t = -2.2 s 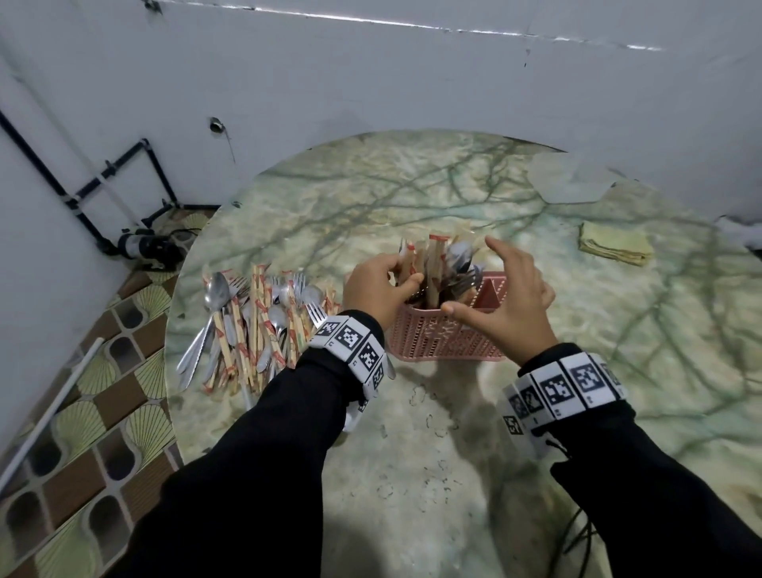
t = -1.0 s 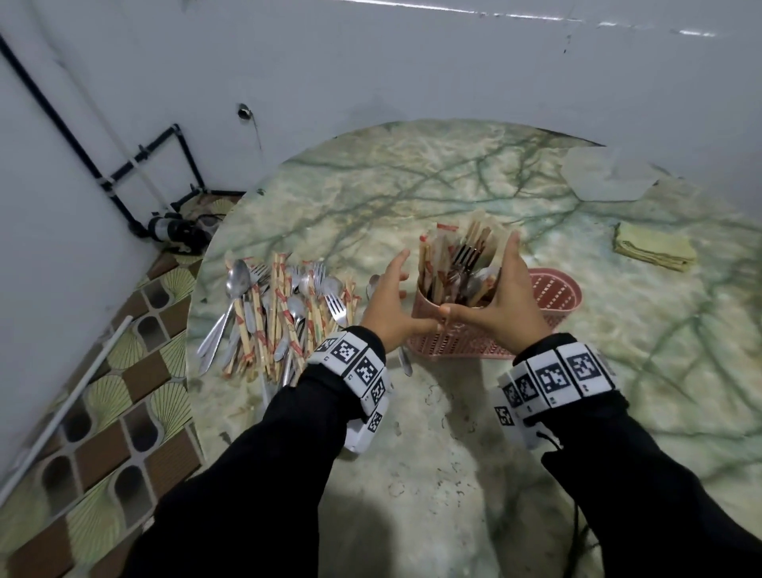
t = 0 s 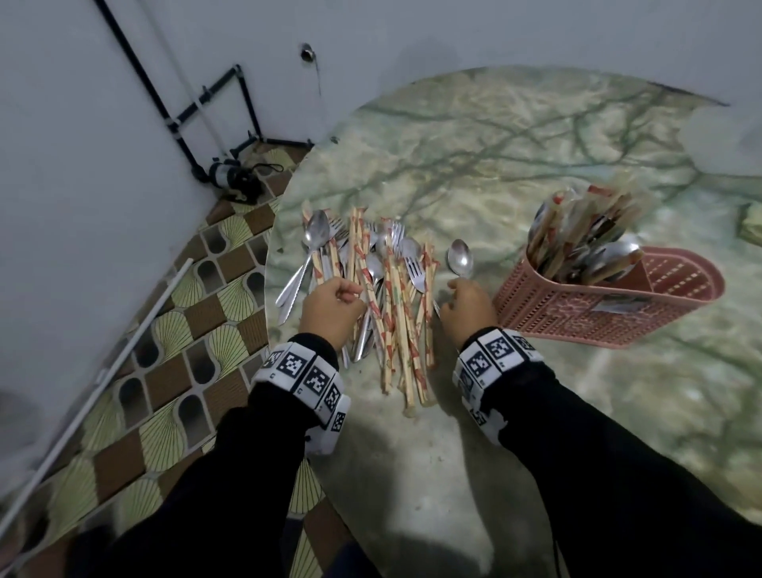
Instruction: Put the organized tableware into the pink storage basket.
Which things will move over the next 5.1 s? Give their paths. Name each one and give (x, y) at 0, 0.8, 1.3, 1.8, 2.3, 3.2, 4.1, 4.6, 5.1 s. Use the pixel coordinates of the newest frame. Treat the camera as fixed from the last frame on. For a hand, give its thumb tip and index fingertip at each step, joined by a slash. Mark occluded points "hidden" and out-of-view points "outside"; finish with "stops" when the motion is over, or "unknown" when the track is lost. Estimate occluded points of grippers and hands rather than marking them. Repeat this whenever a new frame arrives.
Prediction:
shiny spoon with wrapped chopsticks: (461, 262) (458, 265) (446, 284) (458, 312) (441, 325) (418, 282) (421, 281) (420, 286) (434, 267)
large spoon with wrapped chopsticks: (316, 235) (316, 235) (324, 243) (331, 257) (369, 294) (376, 279) (385, 280) (386, 298) (366, 261)
left hand: (358, 300)/(361, 290) (310, 269)/(312, 269) (307, 277)/(306, 284) (324, 306)/(327, 298) (367, 321)/(372, 319) (383, 310)/(369, 319) (381, 298)/(372, 306) (394, 318)/(382, 332) (367, 283)/(372, 275)
right hand: (451, 297)/(450, 285) (461, 291)/(467, 295) (461, 312)/(464, 317) (476, 336)/(485, 322) (456, 345)/(450, 338) (425, 310)/(434, 311) (414, 307)/(417, 311) (411, 312)/(420, 324) (425, 280)/(422, 279)

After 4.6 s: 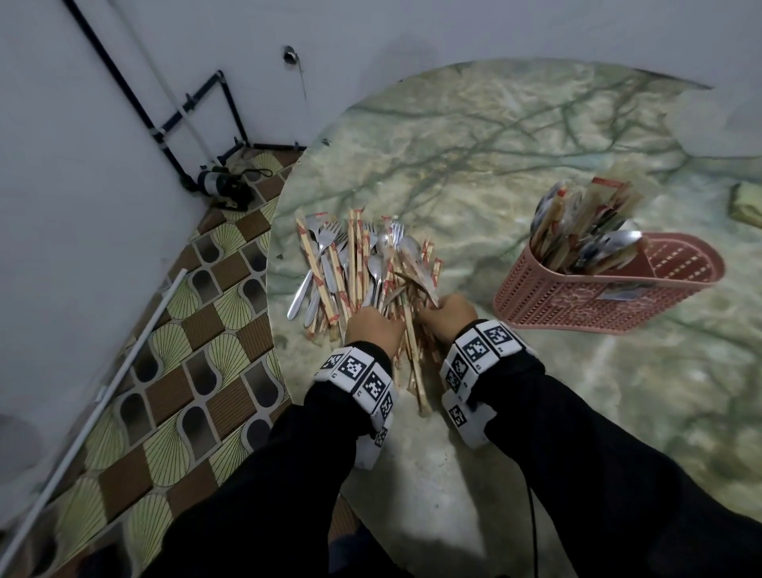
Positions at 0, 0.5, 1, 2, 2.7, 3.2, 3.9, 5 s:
shiny spoon with wrapped chopsticks: (424, 284) (436, 264) (420, 279) (430, 275) (461, 245) (727, 205) outside outside
large spoon with wrapped chopsticks: (391, 298) (369, 262) (344, 262) (361, 244) (373, 221) (533, 173) (651, 188) (676, 197)
left hand: (399, 317)/(388, 333) (371, 284)/(375, 276) (354, 284)/(349, 290) (361, 259)/(363, 269) (375, 251)/(391, 252) (530, 229)/(559, 220) (653, 240)/(700, 233) (677, 240)/(716, 220)
right hand: (416, 311)/(425, 322) (428, 278)/(425, 277) (398, 307)/(405, 303) (417, 294)/(413, 285) (446, 260)/(436, 251) (630, 239)/(628, 201) (752, 186)/outside outside

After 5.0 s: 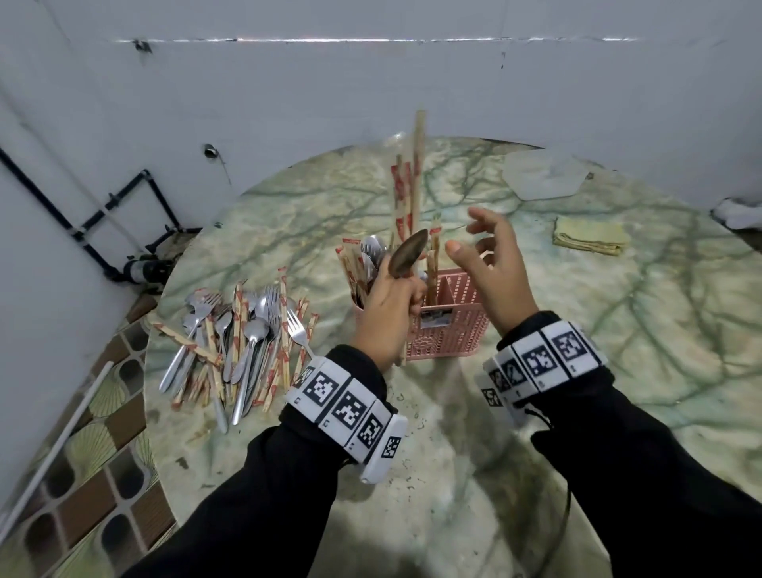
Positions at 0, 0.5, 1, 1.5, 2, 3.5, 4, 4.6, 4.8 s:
large spoon with wrapped chopsticks: (407, 244) (513, 243) (499, 223) (437, 258) (427, 258) stops
wrapped chopsticks with small spoon and fork: hidden hidden hidden hidden hidden (229, 337) (252, 327) (279, 309) (256, 293)
wrapped chopsticks with large spoon and fork: hidden hidden hidden hidden hidden (184, 320) (216, 318) (225, 317) (230, 316)
left hand: (415, 275)/(428, 258) (418, 311)/(408, 273) (401, 321)/(330, 256) (396, 322)/(357, 281) (351, 312)/(329, 270) (192, 343)/(186, 346) (225, 332)/(223, 344) (239, 336)/(238, 332) (242, 339)/(244, 342)
right hand: (450, 242)/(463, 208) (475, 244)/(475, 263) (471, 224)/(472, 232) (425, 277)/(437, 239) (444, 256)/(454, 206) (242, 349)/(243, 356) (261, 335)/(261, 344) (291, 321)/(291, 331) (259, 317)/(258, 315)

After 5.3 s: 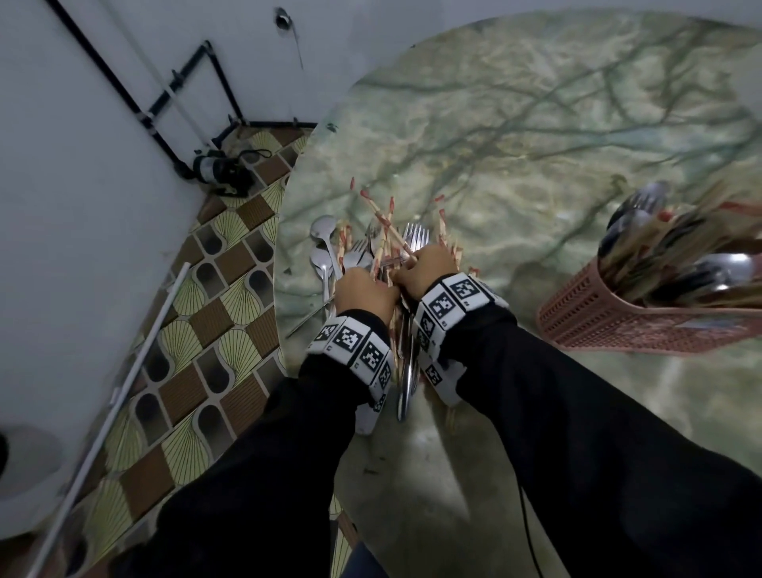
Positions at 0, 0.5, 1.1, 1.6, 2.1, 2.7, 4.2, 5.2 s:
wrapped chopsticks with small spoon and fork: (391, 229) (411, 204) (457, 242) (419, 290) (424, 291) (443, 290) (427, 275) (489, 262)
wrapped chopsticks with large spoon and fork: (380, 256) (399, 258) (357, 301) (312, 230) (321, 221) (322, 228) (374, 299) (419, 240)
left hand: (385, 283)/(378, 295) (397, 278)/(401, 296) (359, 312)/(371, 328) (340, 255)/(324, 265) (342, 260)/(325, 262) (347, 263)/(335, 267) (366, 344)/(361, 341) (418, 271)/(434, 278)
right hand: (397, 273)/(405, 275) (417, 241)/(420, 255) (445, 267)/(442, 269) (412, 333)/(425, 330) (422, 328)/(430, 334) (444, 319)/(434, 306) (424, 307)/(435, 310) (481, 267)/(460, 286)

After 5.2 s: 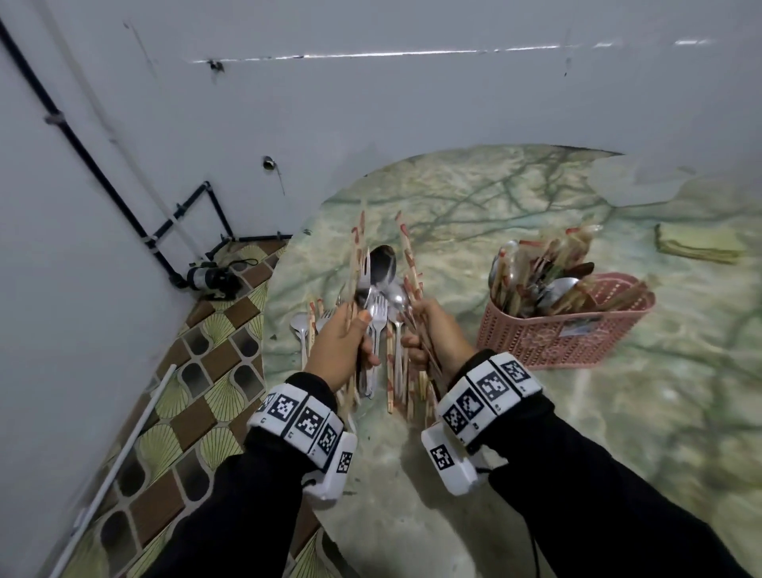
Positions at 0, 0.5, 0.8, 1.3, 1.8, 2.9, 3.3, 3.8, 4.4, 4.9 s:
wrapped chopsticks with small spoon and fork: (413, 298) (543, 294) (675, 266) outside (693, 206) (631, 274) (586, 279) (592, 280) (601, 282) (601, 282)
wrapped chopsticks with large spoon and fork: (363, 286) (487, 214) (547, 215) (581, 227) (592, 229) (594, 234) (597, 236) (647, 233) outside (756, 190)
left hand: (366, 307)/(376, 310) (491, 248)/(504, 259) (533, 261)/(570, 259) (575, 286)/(603, 274) (610, 271)/(609, 246) (607, 278)/(616, 258) (609, 279)/(620, 259) (653, 286)/(629, 236) (650, 297)/(624, 256) (558, 331)/(487, 286)
right hand: (410, 302)/(396, 316) (526, 273)/(514, 280) (650, 247)/(638, 245) outside (649, 225)/(656, 215) (625, 260)/(618, 256) (582, 298)/(582, 290) (674, 294)/(635, 263) outside (730, 176)/(715, 194)

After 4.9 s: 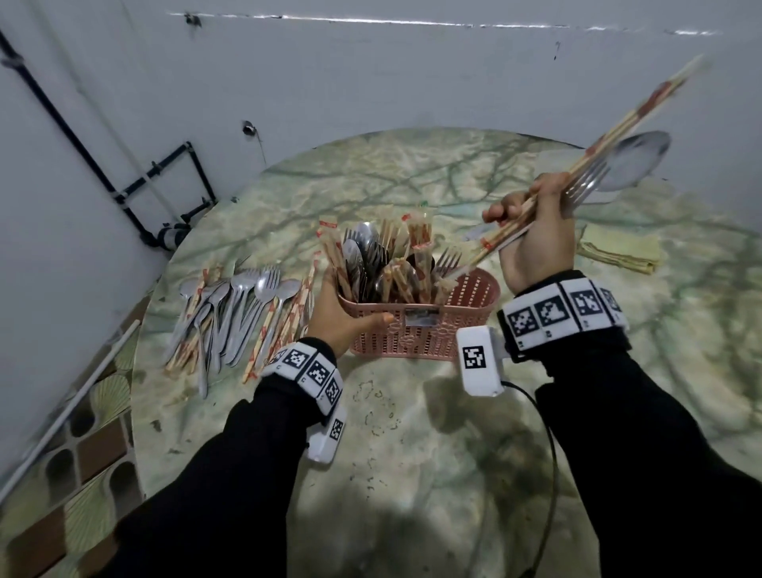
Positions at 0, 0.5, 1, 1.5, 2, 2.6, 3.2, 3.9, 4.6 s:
wrapped chopsticks with large spoon and fork: (571, 191) (505, 208) (447, 223) (417, 231) (428, 220) (421, 244) (431, 245) (425, 254) (436, 245)
right hand: (555, 174)/(530, 192) (467, 210)/(466, 240) (458, 220)/(434, 216) (431, 256)/(435, 206) (409, 252)/(416, 228) (416, 199)/(414, 197) (431, 273)/(428, 260) (417, 275)/(430, 264) (451, 241)/(434, 230)

